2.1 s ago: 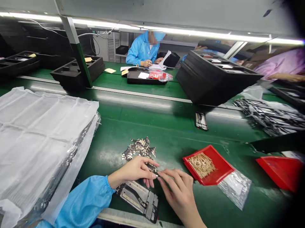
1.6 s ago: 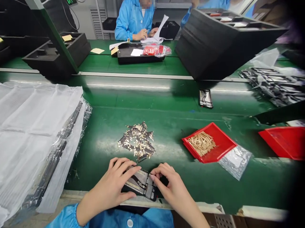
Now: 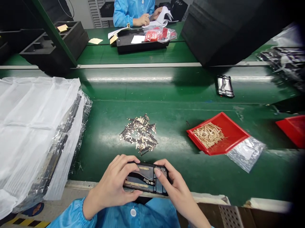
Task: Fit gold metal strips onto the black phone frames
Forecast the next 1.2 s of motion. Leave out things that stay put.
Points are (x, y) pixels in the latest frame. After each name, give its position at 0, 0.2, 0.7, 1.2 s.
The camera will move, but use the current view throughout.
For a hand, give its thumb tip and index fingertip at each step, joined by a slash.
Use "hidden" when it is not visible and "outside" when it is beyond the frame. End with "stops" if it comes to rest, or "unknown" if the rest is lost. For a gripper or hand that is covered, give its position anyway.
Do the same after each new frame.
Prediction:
black phone frame: (144, 178) (145, 178) (141, 179) (137, 170)
small gold metal strip: (148, 165) (148, 165) (146, 164) (141, 169)
left hand: (139, 185)/(138, 170) (139, 188)/(140, 168) (141, 182)/(137, 169) (130, 165)/(125, 178)

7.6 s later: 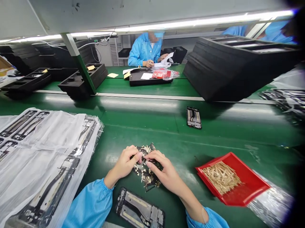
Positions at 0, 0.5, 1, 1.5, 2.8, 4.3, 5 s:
black phone frame: (140, 210) (140, 210) (140, 210) (140, 210) (140, 210) (141, 217) (146, 221)
small gold metal strip: (143, 157) (146, 157) (147, 172) (169, 210) (157, 215) (149, 206) hidden
left hand: (142, 152)/(140, 164) (145, 159)/(149, 156) (148, 175)/(148, 162) (173, 209)/(165, 217) (164, 224)/(161, 196) outside/(143, 197) outside/(143, 206)
right hand: (147, 161)/(143, 159) (148, 161)/(146, 163) (231, 193)/(219, 184) (179, 219)/(170, 214) (167, 215)/(159, 211) (156, 210)/(153, 210) (159, 214)/(157, 211)

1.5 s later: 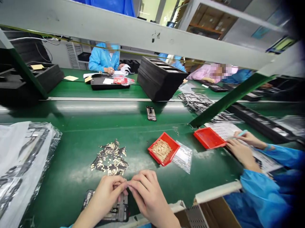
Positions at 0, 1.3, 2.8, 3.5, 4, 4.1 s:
black phone frame: (107, 206) (107, 206) (109, 206) stops
small gold metal strip: (128, 184) (120, 193) (116, 192) hidden hidden hidden
left hand: (131, 182)/(127, 193) (124, 196)/(125, 179) (105, 223)/(110, 187) (108, 219)/(108, 192) (108, 225)/(110, 181) (108, 224)/(110, 181)
right hand: (134, 185)/(128, 185) (126, 188)/(121, 189) (122, 192)/(119, 194) (122, 191)/(122, 192) (124, 188)/(121, 185) (124, 188)/(121, 186)

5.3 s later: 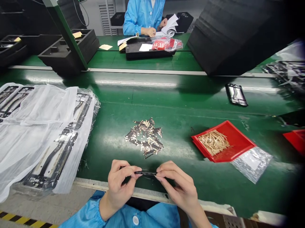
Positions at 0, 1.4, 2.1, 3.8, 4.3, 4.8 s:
black phone frame: (145, 174) (144, 173) (150, 177) (175, 79) stops
black phone frame: hidden hidden hidden outside outside (40, 154)
left hand: (135, 168)/(135, 177) (137, 169)/(142, 170) (142, 174)/(143, 176) outside unknown
right hand: (161, 175)/(158, 178) (155, 174)/(146, 175) (154, 178)/(152, 176) unknown

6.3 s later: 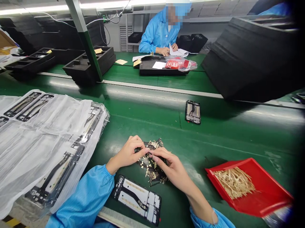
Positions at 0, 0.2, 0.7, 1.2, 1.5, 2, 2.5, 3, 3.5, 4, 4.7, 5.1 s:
small gold metal strip: (149, 151) (149, 152) (151, 153) (156, 156) (158, 165) (170, 199) (169, 203) (170, 205) (168, 207) (156, 209) (150, 194) hidden
left hand: (150, 149)/(143, 155) (149, 150)/(143, 156) (151, 152)/(150, 154) (158, 155)/(163, 149) (156, 162)/(159, 162) (175, 208)/(165, 204) (167, 210)/(170, 208) (169, 217)/(168, 225) (177, 218)/(174, 200) (161, 214)/(160, 201) (133, 216)/(141, 189) (133, 214)/(139, 193)
right hand: (153, 156)/(147, 154) (153, 157)/(146, 154) (154, 157)/(149, 155) (155, 156)/(153, 159) (244, 188)/(238, 184) (185, 212)/(174, 202) (222, 205)/(216, 202) (179, 213)/(168, 205) (211, 204)/(206, 194) (164, 206)/(157, 205) (153, 196)/(151, 198) (155, 197)/(154, 190)

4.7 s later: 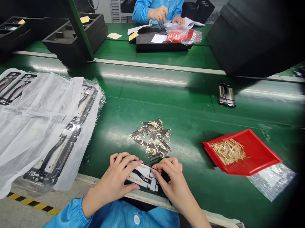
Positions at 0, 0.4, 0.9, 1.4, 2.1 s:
black phone frame: (141, 177) (141, 176) (148, 183) (150, 186) (149, 177)
left hand: (135, 187)/(142, 164) (135, 185)/(141, 167) (143, 192)/(141, 181) (140, 194)/(139, 182) (140, 168)/(133, 179)
right hand: (154, 169)/(152, 171) (156, 170)/(155, 164) (162, 176)/(159, 173) (163, 174)/(160, 167) (162, 176)/(161, 180)

